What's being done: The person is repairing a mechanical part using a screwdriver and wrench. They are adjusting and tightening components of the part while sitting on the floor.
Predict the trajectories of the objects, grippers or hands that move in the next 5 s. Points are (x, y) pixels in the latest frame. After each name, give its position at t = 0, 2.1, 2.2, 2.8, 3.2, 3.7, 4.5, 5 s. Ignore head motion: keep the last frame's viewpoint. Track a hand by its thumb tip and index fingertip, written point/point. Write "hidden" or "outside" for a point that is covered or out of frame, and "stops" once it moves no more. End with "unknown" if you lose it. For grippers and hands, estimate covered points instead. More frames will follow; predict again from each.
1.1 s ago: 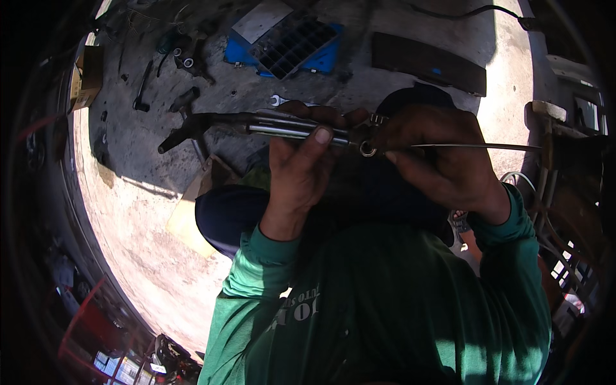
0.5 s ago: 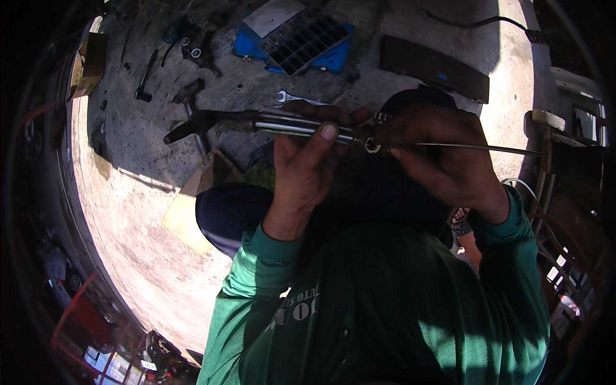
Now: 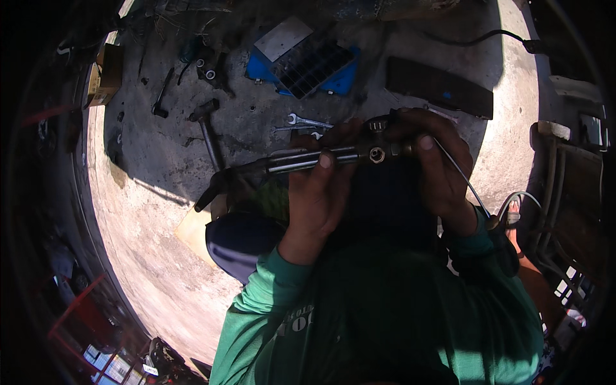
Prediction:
metal cutting torch with brass fittings: (306, 161) (406, 190) (407, 190) (413, 183) stops
long screwdriver with black and yellow handle: (475, 194) (547, 164) (547, 166) (533, 210) (531, 211) (531, 184) stops
left hand: (326, 156)/(321, 135) (420, 206)/(406, 151) (422, 206)/(406, 151) (424, 202)/(414, 144) stops
right hand: (419, 131)/(404, 114) (494, 159)/(492, 150) (490, 161)/(489, 153) (468, 165)/(476, 155) (466, 163)/(475, 149) (465, 159)/(470, 147) stops

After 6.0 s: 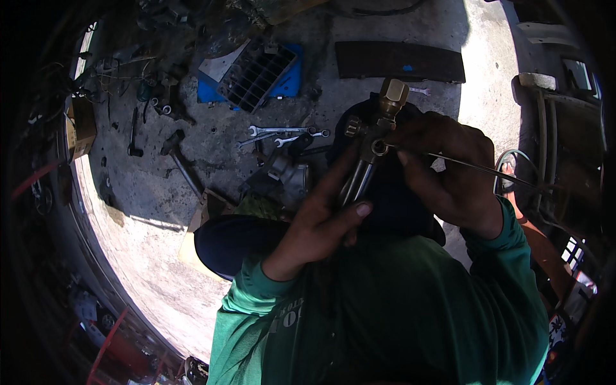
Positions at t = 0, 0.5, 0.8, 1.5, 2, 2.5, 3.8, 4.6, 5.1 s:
long screwdriver with black and yellow handle: (501, 174) (512, 138) (506, 190) (509, 128) (512, 154) (512, 128) (508, 106) (507, 121) (517, 159)

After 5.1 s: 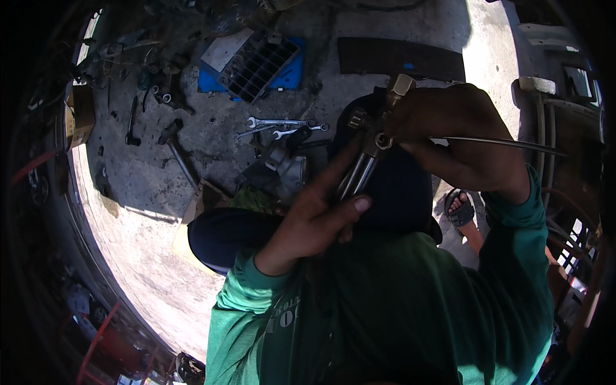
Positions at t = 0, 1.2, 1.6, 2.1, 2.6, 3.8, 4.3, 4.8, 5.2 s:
metal cutting torch with brass fittings: (355, 184) (325, 176) (314, 175) (331, 181) (335, 183) (337, 185) (323, 187) (298, 175) (274, 185)
long screwdriver with black and yellow handle: (517, 143) (512, 127) (452, 193) (463, 204) (480, 197) (503, 137) (515, 154) (543, 145) (444, 151)
left hand: (367, 203)/(354, 138) (339, 193)/(320, 134) (330, 190)/(297, 130) (347, 199)/(318, 140) (350, 201)/(322, 140) (349, 206)/(342, 148) (339, 200)/(345, 140) (304, 192)/(322, 142) (287, 201)/(307, 148)
right hand: (410, 140)/(406, 137) (418, 145)/(413, 133) (388, 159)/(374, 141) (400, 161)/(385, 149) (406, 175)/(394, 157) (423, 130)/(425, 121) (450, 136)/(450, 121) (469, 126)/(468, 114) (337, 122)/(325, 114)

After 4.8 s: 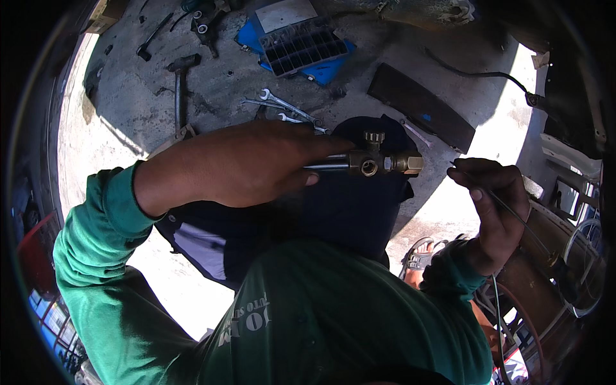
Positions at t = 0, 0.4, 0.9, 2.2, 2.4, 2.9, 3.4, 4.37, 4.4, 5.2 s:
metal cutting torch with brass fittings: (313, 164) (291, 162) (275, 134) (309, 91) (310, 92) (306, 92) (320, 90) (322, 97) (322, 97) (329, 92)
long screwdriver with black and yellow handle: (527, 227) (459, 200) (447, 213) (424, 271) (418, 274) (409, 279) (429, 267) (425, 263) (426, 263) (469, 207)
left hand: (312, 182)/(348, 145) (297, 182)/(331, 143) (189, 105)/(272, 99) (250, 29)/(318, 49) (244, 34)/(306, 54) (246, 38)/(302, 52) (275, 28)/(326, 53) (269, 30)/(326, 57) (269, 29)/(327, 57) (288, 30)/(331, 54)
right hand: (477, 191)/(480, 182) (384, 135)/(377, 123) (379, 144)/(371, 130) (368, 200)/(372, 189) (364, 197)/(370, 188) (356, 206)/(365, 198) (361, 196)/(367, 182) (361, 192)/(363, 182) (361, 192)/(364, 182) (371, 175)/(369, 160)

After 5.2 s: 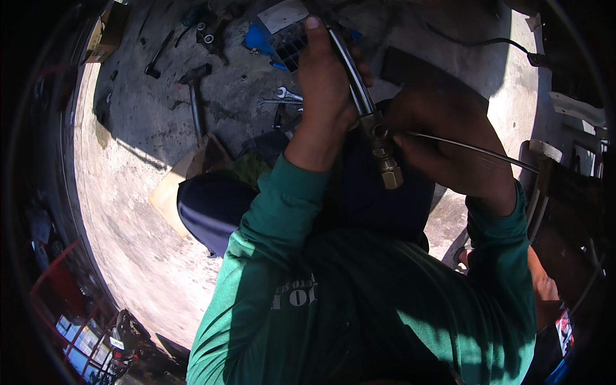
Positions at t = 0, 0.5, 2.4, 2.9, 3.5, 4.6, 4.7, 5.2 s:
long screwdriver with black and yellow handle: (501, 156) (487, 85) (514, 155) (515, 159) (515, 163) (516, 166) (516, 169) (516, 173)
left hand: (304, 19)/(346, 38) (306, 19)/(350, 40) (316, 20)/(357, 44) (316, 18)/(359, 42) (313, 19)/(354, 41) stops
right hand: (405, 140)/(401, 125) (399, 126)/(398, 111) (412, 144)/(417, 138) (412, 145)/(416, 137) (411, 148)/(417, 140) stops

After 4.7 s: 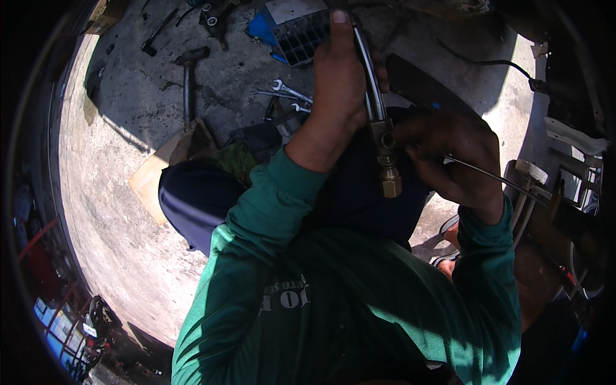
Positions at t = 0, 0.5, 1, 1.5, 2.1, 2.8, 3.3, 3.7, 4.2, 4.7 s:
metal cutting torch with brass fittings: (368, 74) (369, 74) (369, 75) (249, 34) (245, 16) (199, 38) (171, 48) (170, 52) (190, 46) (193, 45)
long screwdriver with black and yellow handle: (513, 185) (513, 188) (510, 196) (476, 156) (382, 11) (454, 118) (399, 162) (397, 178) (428, 117) (438, 97)
left hand: (330, 13)/(367, 41) (332, 10)/(365, 42) (328, 11)/(365, 46) (209, 4)/(246, 6) (213, 0)/outside (138, 53)/(181, 26) (127, 66)/(176, 28) (129, 61)/(173, 28) (123, 61)/(170, 21) (124, 58)/(173, 17)
right hand: (413, 157)/(421, 149) (414, 158)/(420, 150) (412, 165)/(417, 152) (408, 134)/(408, 112) (323, 57)/(319, 31) (314, 69)/(313, 53) (266, 84)/(260, 65) (265, 94)/(246, 77) (271, 94)/(257, 80) (279, 92)/(269, 77)

